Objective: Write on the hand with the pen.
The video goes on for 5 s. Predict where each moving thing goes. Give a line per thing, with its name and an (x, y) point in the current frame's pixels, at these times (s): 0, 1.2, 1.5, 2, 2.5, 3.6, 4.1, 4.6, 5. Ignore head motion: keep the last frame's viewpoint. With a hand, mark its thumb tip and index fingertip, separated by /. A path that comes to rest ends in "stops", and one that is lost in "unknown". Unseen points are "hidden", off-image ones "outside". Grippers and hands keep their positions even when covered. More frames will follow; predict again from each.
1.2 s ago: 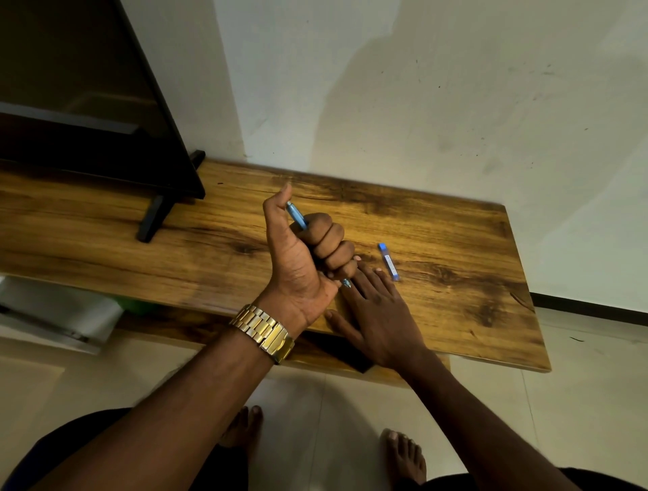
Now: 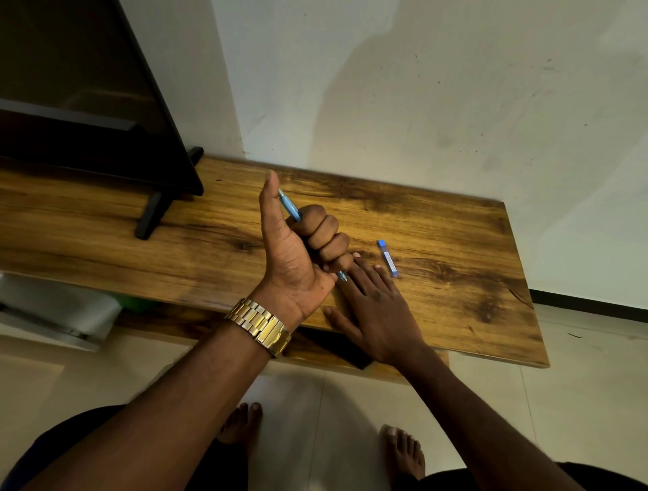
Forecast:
blue mechanical pencil: (313, 236) (296, 233) (302, 230) (306, 226) (308, 229) stops
left hand: (278, 178)/(295, 241) (249, 190)/(277, 235) (252, 191)/(283, 235) (256, 185)/(287, 232) (260, 188)/(291, 235) stops
right hand: (328, 303)/(335, 262) (326, 304)/(333, 263) (326, 305)/(332, 263) (327, 304)/(333, 261) (330, 310)/(333, 265) (387, 251)/(380, 302) (367, 268)/(377, 319) (362, 266)/(373, 319) (361, 266)/(371, 317)

